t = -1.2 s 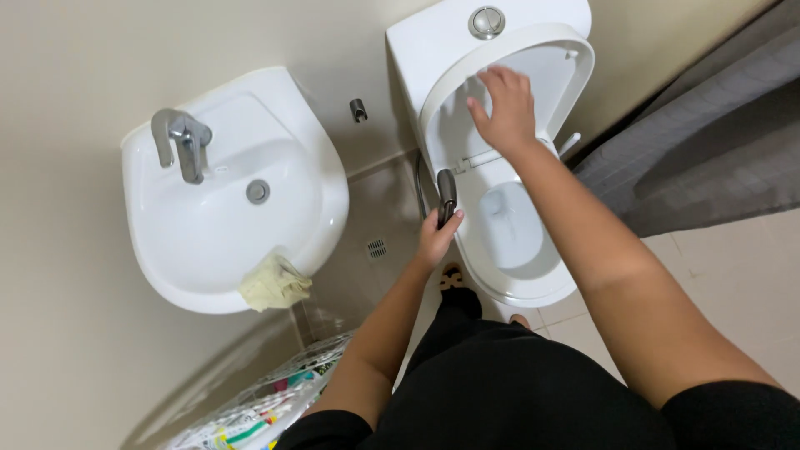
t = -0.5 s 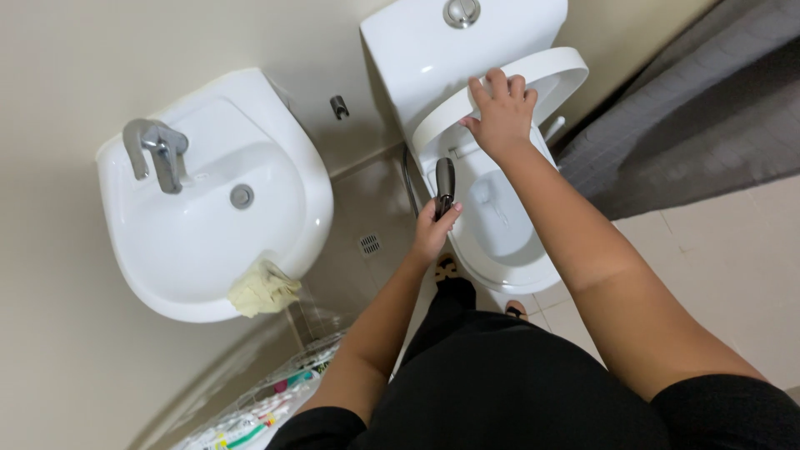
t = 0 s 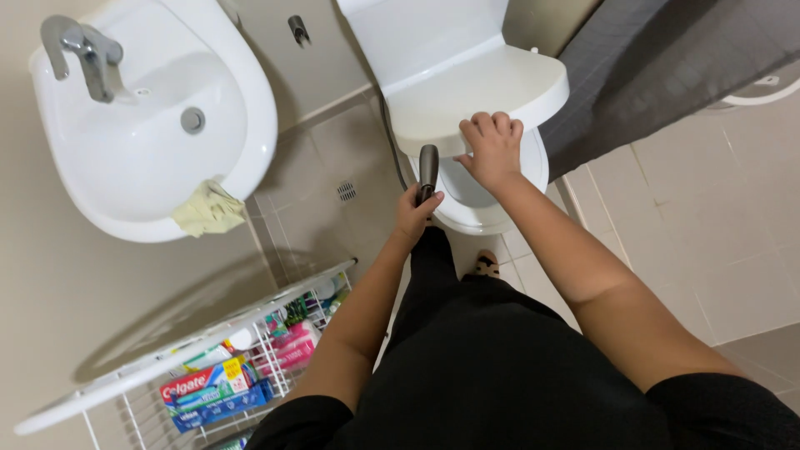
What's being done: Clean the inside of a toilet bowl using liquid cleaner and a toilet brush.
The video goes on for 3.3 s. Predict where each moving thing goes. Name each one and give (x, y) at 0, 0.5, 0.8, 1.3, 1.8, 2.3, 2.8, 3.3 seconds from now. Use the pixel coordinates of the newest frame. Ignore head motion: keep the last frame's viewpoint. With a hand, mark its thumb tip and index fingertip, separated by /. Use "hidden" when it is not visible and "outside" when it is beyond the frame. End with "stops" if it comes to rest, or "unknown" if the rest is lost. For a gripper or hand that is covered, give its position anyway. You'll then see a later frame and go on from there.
white toilet lid: (478, 98) (481, 160) (482, 157) (471, 144) (471, 155) stops
metal handheld bidet sprayer: (428, 171) (450, 247) (452, 243) (445, 239) (438, 246) (421, 258) (374, 217) (309, 144)
left hand: (445, 194)/(431, 202) (471, 266)/(452, 271) (469, 259)/(452, 264) (460, 254)/(444, 253) (457, 257)/(434, 252) (444, 276)/(433, 265) (392, 242)/(383, 221) (303, 168)/(293, 145)
right hand: (460, 157)/(463, 127) (482, 243)/(480, 227) (490, 261)/(490, 240) (485, 259)/(484, 233) (477, 256)/(484, 237) (431, 252)/(429, 255) (355, 242)/(367, 225) (293, 142)/(312, 135)

